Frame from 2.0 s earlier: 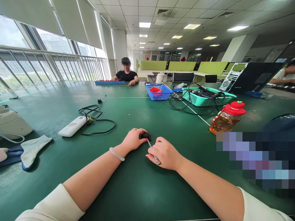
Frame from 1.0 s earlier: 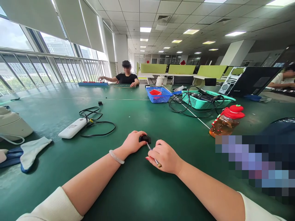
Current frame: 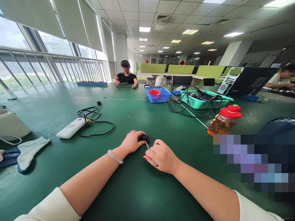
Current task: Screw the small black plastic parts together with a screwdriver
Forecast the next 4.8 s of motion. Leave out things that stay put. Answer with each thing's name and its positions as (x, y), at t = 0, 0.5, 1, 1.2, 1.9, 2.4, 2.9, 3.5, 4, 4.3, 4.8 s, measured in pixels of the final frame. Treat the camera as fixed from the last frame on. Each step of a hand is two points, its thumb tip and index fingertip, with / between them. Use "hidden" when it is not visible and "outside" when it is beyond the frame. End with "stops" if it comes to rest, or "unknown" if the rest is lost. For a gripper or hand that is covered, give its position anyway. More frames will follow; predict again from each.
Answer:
small screwdriver: (151, 155) (152, 154) (156, 148) (158, 145) (157, 147) (158, 143) (163, 137) (161, 143) (158, 147) (158, 144) (156, 143)
small round black plastic insert: hidden hidden (144, 136) (144, 136) (144, 136) (146, 133) (151, 132) stops
right hand: (145, 155)/(150, 158) (147, 152)/(151, 157) (151, 146)/(154, 153) (154, 143)/(156, 149) (153, 145)/(153, 150) (155, 142)/(154, 146) (159, 131)/(161, 138) (156, 136)/(159, 145) (152, 145)/(155, 152) (153, 139)/(155, 146) (150, 140)/(152, 147)

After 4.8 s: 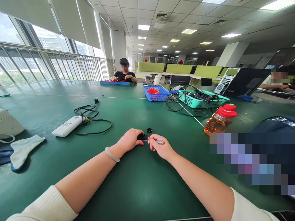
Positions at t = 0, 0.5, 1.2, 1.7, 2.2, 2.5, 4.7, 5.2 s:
small screwdriver: (154, 141) (157, 140) (160, 132) (158, 134) (162, 133) (161, 133) stops
black plastic housing: (142, 138) (142, 138) (140, 137) (138, 135) (144, 143) (109, 156) hidden hidden
left hand: (144, 144)/(144, 134) (145, 142)/(145, 134) (135, 131)/(137, 134) (138, 138)/(143, 132) (147, 145)/(149, 142) (112, 155)/(115, 151) unknown
right hand: (148, 138)/(150, 145) (152, 135)/(153, 142) (158, 131)/(156, 132) (156, 131)/(153, 134) (163, 127)/(158, 132) (162, 128)/(157, 133) (160, 129)/(155, 135) (160, 130)/(155, 135)

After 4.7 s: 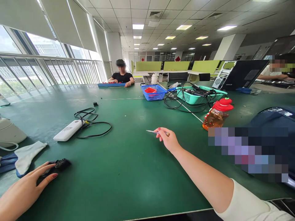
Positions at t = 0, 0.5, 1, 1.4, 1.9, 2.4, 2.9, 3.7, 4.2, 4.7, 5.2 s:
small screwdriver: (158, 133) (158, 133) (158, 133) (158, 134) (157, 133) (157, 133) (157, 134) (157, 134) (150, 138) (147, 152) (149, 152)
black plastic housing: hidden hidden (66, 159) (67, 160) (65, 161) (64, 162) (63, 161) (62, 161) (124, 148) (141, 137) (141, 137)
right hand: (158, 128)/(154, 133) (157, 128)/(154, 133) (157, 129)/(153, 134) (157, 129)/(153, 134) (156, 129)/(153, 134) (156, 129)/(153, 135) (156, 129)/(152, 135) (156, 130)/(152, 135) (148, 142)/(146, 140) (141, 154)/(145, 154) (143, 151)/(146, 153)

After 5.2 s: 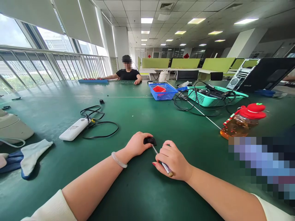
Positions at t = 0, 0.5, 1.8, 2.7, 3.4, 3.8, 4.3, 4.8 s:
small screwdriver: (162, 161) (162, 160) (162, 161) (167, 149) (164, 157) (165, 152) (168, 145) (167, 146)
right hand: (155, 160)/(159, 163) (153, 165)/(159, 162) (156, 159)/(159, 162) (163, 148)/(163, 153) (158, 155)/(160, 159) (161, 150)/(161, 154) (164, 144)/(163, 146) (162, 143)/(163, 149)

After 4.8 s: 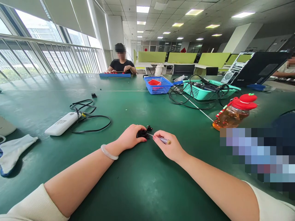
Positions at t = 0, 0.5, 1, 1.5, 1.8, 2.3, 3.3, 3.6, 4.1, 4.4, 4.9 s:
small screwdriver: (159, 139) (162, 139) (158, 144) (157, 144) (158, 142) (157, 141) (157, 138) (159, 137) (159, 131) (158, 132) (161, 130)
small round black plastic insert: (149, 128) (149, 128) (149, 128) (149, 128) (149, 128) (149, 128) (149, 128) (142, 126) (149, 128) (149, 128) (146, 130)
left hand: (146, 140)/(147, 131) (146, 140)/(146, 130) (146, 139)/(146, 131) (146, 139)/(146, 130) (146, 140)/(146, 130) (145, 140)/(146, 130) (145, 135)/(146, 128) (139, 127)/(143, 122) (138, 128)/(142, 128) (144, 134)/(147, 130) (148, 136)/(148, 126)
right hand: (154, 136)/(155, 142) (156, 135)/(157, 143) (154, 141)/(155, 147) (152, 142)/(153, 148) (152, 139)/(153, 145) (150, 140)/(150, 145) (153, 139)/(151, 141) (156, 138)/(153, 138) (157, 132)/(153, 129) (156, 133)/(152, 129) (159, 131)/(155, 128)

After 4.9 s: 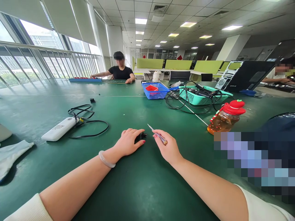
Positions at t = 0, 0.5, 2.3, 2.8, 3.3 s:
black plastic housing: (139, 138) (140, 139) hidden (40, 166) (40, 166)
left hand: (145, 141)/(145, 131) (143, 141)/(144, 140) unknown

